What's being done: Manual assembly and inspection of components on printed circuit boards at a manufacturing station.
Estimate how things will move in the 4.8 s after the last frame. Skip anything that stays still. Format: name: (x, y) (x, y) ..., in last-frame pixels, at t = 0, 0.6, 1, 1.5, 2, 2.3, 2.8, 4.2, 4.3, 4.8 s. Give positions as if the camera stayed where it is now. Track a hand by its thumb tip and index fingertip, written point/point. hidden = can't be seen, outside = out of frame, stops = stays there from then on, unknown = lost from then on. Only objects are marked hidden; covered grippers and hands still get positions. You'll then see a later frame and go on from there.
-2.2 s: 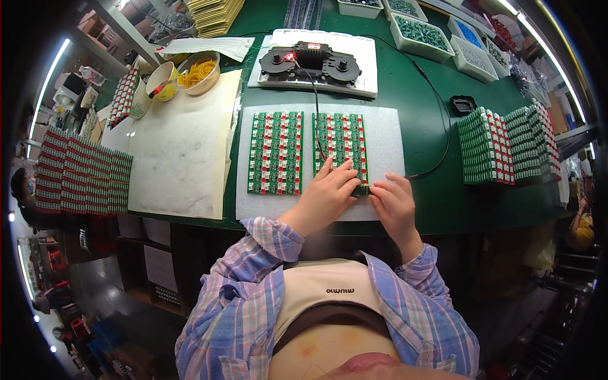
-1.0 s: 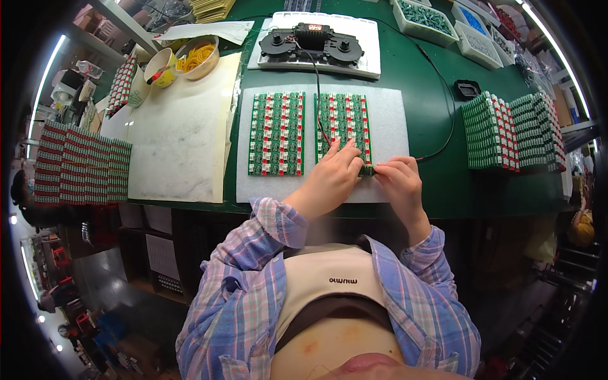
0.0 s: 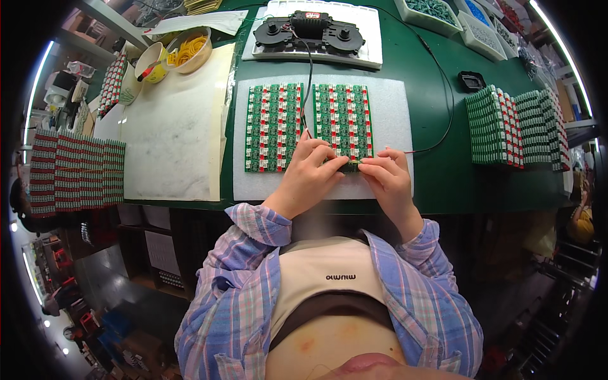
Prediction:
left hand: (340, 174)/(345, 160) (341, 175)/(351, 157) (277, 285)/(286, 299) outside (317, 202)/(324, 189) (333, 174)/(341, 156) (338, 173)/(342, 159) (338, 159)/(344, 147) stops
right hand: (362, 175)/(360, 168) (359, 177)/(352, 167) (365, 173)/(359, 164) (365, 173)/(359, 164) (365, 174)/(360, 164) (363, 175)/(358, 166) (363, 173)/(360, 166) (364, 162)/(360, 154) (362, 163)/(359, 153) (359, 167)/(355, 154)

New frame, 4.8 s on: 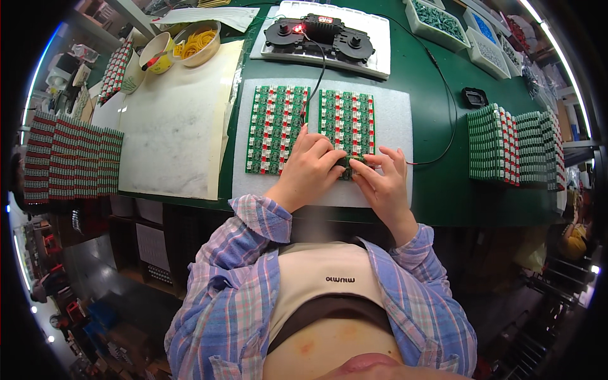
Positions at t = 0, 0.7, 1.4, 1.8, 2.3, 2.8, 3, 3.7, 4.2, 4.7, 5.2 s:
small green wired test probe board: (347, 163) (351, 162) (350, 161) (353, 156) (352, 150) (338, 149) (336, 149) (334, 149) (347, 151) (349, 152) (350, 137)
left hand: (339, 167)/(344, 155) (338, 168)/(343, 155) (337, 168)/(341, 157) (338, 159)/(344, 148) (338, 155)/(344, 143) (333, 157)/(339, 144) (326, 156)/(334, 143) (320, 157)/(331, 143) (335, 155)/(341, 142) (338, 152)/(346, 142) (338, 141)/(342, 132)
right hand: (359, 174)/(356, 162) (365, 172)/(362, 162) (364, 172)/(360, 162) (366, 165)/(363, 157) (364, 159)/(361, 150) (350, 166)/(347, 151) (349, 160)/(347, 150) (349, 157)/(349, 148) (359, 163)/(356, 151) (362, 158)/(359, 151) (362, 146)/(360, 140)

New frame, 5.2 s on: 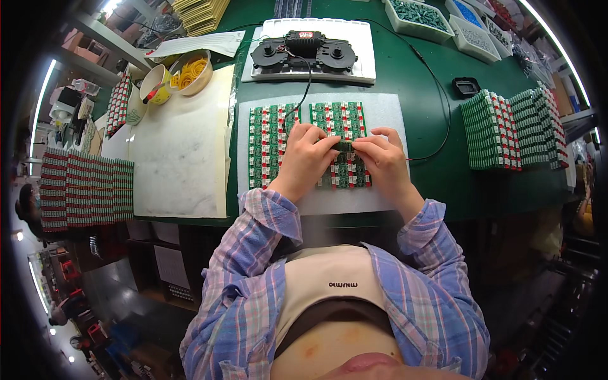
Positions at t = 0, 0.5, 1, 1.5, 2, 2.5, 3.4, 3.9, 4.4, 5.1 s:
right hand: (357, 153)/(354, 148) (357, 158)/(350, 146) (356, 161)/(350, 145) (356, 160)/(351, 147) (362, 158)/(357, 148) (361, 153)/(354, 146) (358, 143)/(352, 135) stops

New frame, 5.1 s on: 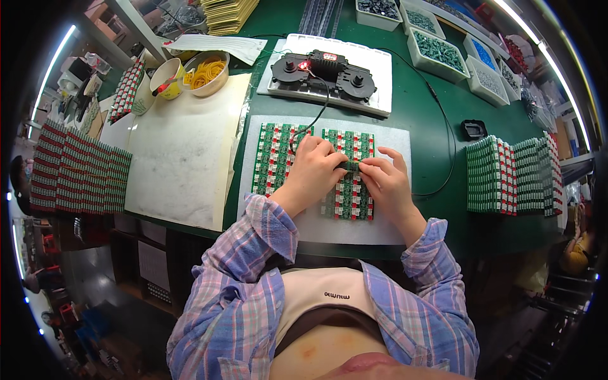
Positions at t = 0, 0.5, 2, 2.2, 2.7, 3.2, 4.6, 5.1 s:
small green wired test probe board: (351, 166) (352, 165) (352, 154) (352, 154) (352, 155) (351, 154) (352, 142) (347, 143)
left hand: (342, 168)/(343, 160) (341, 168)/(344, 160) (341, 157)/(344, 148) (341, 158)/(344, 149) (341, 156)/(344, 148) (341, 156)/(343, 148) (342, 146)/(346, 137) (342, 146)/(343, 136)
right hand: (365, 174)/(361, 167) (365, 173)/(361, 165) (362, 168)/(360, 153) (364, 168)/(362, 153) (365, 167)/(362, 154) (362, 167)/(360, 155) (363, 150)/(361, 144) (359, 154)/(358, 142)

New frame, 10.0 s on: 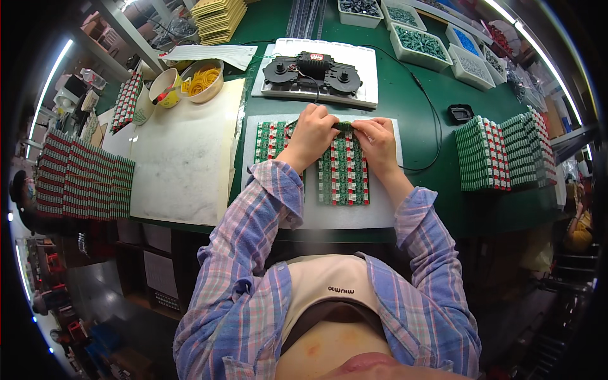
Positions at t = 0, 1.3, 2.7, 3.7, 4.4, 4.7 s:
small green wired test probe board: (344, 126) (326, 126) (328, 126) (330, 132) stops
left hand: (336, 129)/(338, 121) (319, 130)/(321, 120) (319, 130)/(322, 120) (319, 135)/(322, 126) (318, 138)/(321, 129) (318, 139)/(320, 131)
right hand: (356, 133)/(352, 123) (337, 137)/(334, 124) (341, 135)/(336, 124) (343, 138)/(338, 131) (340, 142)/(337, 136) (337, 146)/(333, 135)

